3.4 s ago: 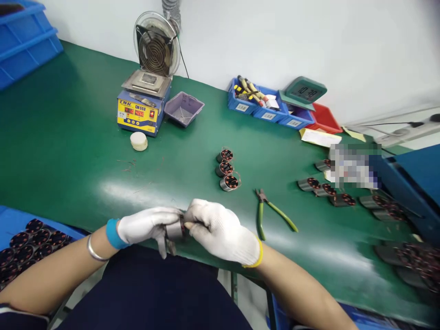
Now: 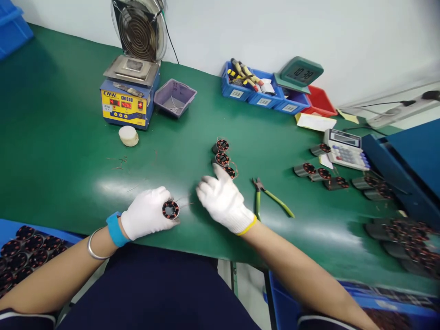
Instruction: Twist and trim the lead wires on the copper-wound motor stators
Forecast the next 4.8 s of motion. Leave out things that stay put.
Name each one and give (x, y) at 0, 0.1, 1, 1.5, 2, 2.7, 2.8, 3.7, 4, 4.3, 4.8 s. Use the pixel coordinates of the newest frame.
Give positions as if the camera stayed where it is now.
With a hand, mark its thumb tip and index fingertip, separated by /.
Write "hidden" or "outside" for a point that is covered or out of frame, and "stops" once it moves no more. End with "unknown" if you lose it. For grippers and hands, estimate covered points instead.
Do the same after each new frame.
copper-wound motor stator: (170, 210) (169, 211) (175, 199) (180, 198) (180, 197) (179, 197) (179, 198) (170, 205) (166, 199) stops
green-handled cutting pliers: (265, 195) (265, 195) (266, 197) (273, 202) (217, 231) (206, 222) (206, 220) (220, 217) (222, 217) (212, 211) (219, 205)
left hand: (177, 219)/(170, 206) (178, 219)/(169, 206) (182, 203)/(177, 200) (186, 200)/(179, 200) (185, 199)/(179, 200) (183, 198)/(178, 200) (182, 198)/(178, 201) (173, 209)/(177, 188) (162, 186)/(164, 170) (163, 205)/(171, 190) (167, 203)/(166, 193)
right hand: (202, 191)/(193, 196) (209, 192)/(200, 192) (255, 219)/(278, 197) (273, 212)/(278, 199) (211, 248)/(200, 230) (202, 240)/(195, 224) (200, 237)/(195, 223) (217, 226)/(204, 210) (218, 225)/(204, 209) (212, 222)/(212, 201) (187, 194)/(185, 197)

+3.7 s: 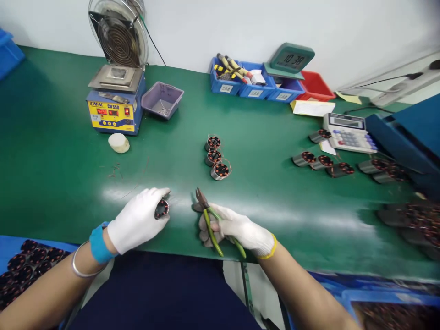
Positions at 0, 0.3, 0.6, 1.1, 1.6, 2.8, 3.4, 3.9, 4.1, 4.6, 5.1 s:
copper-wound motor stator: (162, 209) (157, 203) (159, 203) (158, 204) (155, 209) (161, 202) (162, 201) (148, 207) (146, 210) (288, 183) (330, 180)
green-handled cutting pliers: (212, 217) (214, 217) (206, 212) (213, 205) (213, 205) (229, 203) (184, 216) (190, 211) (195, 208) (195, 208) (235, 221)
left hand: (167, 212)/(169, 192) (152, 191)/(153, 174) (156, 209)/(164, 194) (160, 207)/(160, 197) (158, 211)/(152, 204) (166, 197)/(164, 201) (167, 196)/(165, 200) (133, 195)/(131, 180) (127, 197)/(123, 186) (145, 213)/(142, 200) (228, 226)/(234, 203)
right hand: (209, 227)/(198, 211) (211, 225)/(198, 210) (207, 222)/(207, 201) (180, 196)/(179, 199) unknown

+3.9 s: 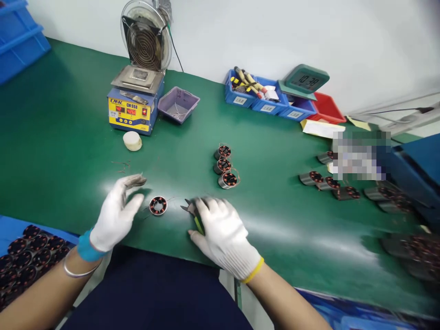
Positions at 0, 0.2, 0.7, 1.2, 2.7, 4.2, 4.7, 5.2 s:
copper-wound motor stator: (158, 206) (155, 209) (295, 200) (336, 202) stops
green-handled cutting pliers: (198, 215) (203, 213) (203, 213) (239, 231) (271, 218) stops
copper-wound motor stator: (228, 181) (228, 181) (228, 181) (228, 181) (216, 190) (190, 195) (188, 199) (189, 200)
left hand: (146, 193)/(144, 178) (140, 194)/(135, 183) (154, 212)/(151, 198) (234, 235)/(242, 213) unknown
right hand: (192, 227)/(194, 199) (155, 222)/(153, 198) (282, 201)/(300, 187) (252, 262)/(243, 239) (222, 191)/(220, 169) (201, 195)/(200, 197) (201, 197)/(200, 195) (203, 204)/(201, 199)

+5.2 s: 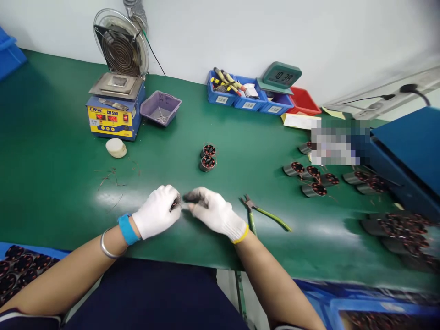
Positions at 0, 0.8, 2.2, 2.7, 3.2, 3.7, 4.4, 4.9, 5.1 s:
copper-wound motor stator: (176, 203) (174, 207) (166, 209) (167, 209) (168, 210) (168, 227) (160, 215) (173, 203) (173, 208)
left hand: (176, 206)/(177, 206) (174, 210)/(176, 206) (172, 215)/(166, 205) (172, 218)/(168, 206) (173, 219)/(169, 206) (172, 237)/(168, 196) (171, 219)/(170, 197) (171, 210)/(169, 199) (174, 225)/(167, 194)
right hand: (190, 205)/(188, 200) (181, 202)/(187, 210) (174, 214)/(167, 195) (174, 208)/(175, 204) (178, 205)/(182, 214) (178, 212)/(185, 223) (178, 214)/(184, 225) (183, 204)/(186, 213) (185, 217)/(186, 215)

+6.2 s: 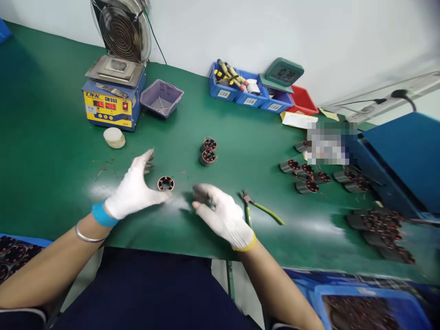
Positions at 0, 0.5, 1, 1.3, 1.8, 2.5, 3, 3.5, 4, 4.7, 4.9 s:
copper-wound motor stator: (166, 186) (168, 192) (169, 192) (168, 191) (169, 193) (168, 194) (168, 195) (168, 196) (170, 198) (167, 209) (170, 205)
left hand: (169, 192)/(155, 149) (171, 198)/(170, 165) (168, 179)/(170, 177) (177, 198)/(168, 182) (174, 200)/(169, 189) (172, 203)/(170, 189) (173, 202)/(168, 193) (173, 202)/(170, 190) (174, 206)/(171, 193) (173, 215)/(175, 208) (170, 218)/(176, 195)
right hand: (193, 205)/(193, 189) (185, 176)/(184, 156) (180, 194)/(179, 176) (182, 186)/(178, 178) (186, 186)/(186, 185) (185, 188)/(186, 186) (174, 184)/(168, 162) (184, 217)/(179, 209) (184, 202)/(185, 201) (187, 214)/(181, 210) (189, 214)/(185, 211)

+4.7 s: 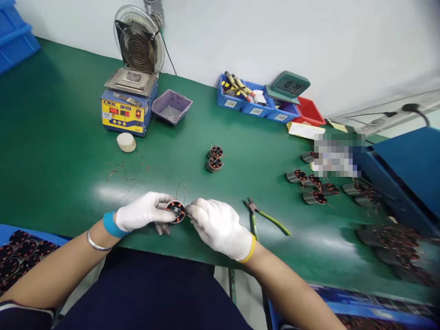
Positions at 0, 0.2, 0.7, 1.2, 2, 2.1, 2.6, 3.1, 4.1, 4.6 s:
copper-wound motor stator: (174, 212) (176, 208) (175, 216) (172, 221) (167, 209) (166, 209) (168, 208) (168, 209) (170, 212) (173, 213)
left hand: (180, 218)/(181, 211) (177, 221)/(182, 199) (164, 195)/(173, 204) (168, 218)/(156, 222) (170, 216)/(172, 197) (174, 215)/(169, 186) (170, 215)/(170, 176) (170, 215)/(172, 181) (173, 218)/(176, 188) (174, 208)/(177, 208)
right hand: (193, 218)/(187, 214) (195, 218)/(190, 215) (192, 215)/(188, 217) (186, 216)/(183, 218) (191, 219)/(185, 206) (179, 220)/(171, 212) (172, 226)/(168, 195) (182, 231)/(174, 219) (186, 215)/(181, 214) (186, 217)/(186, 222)

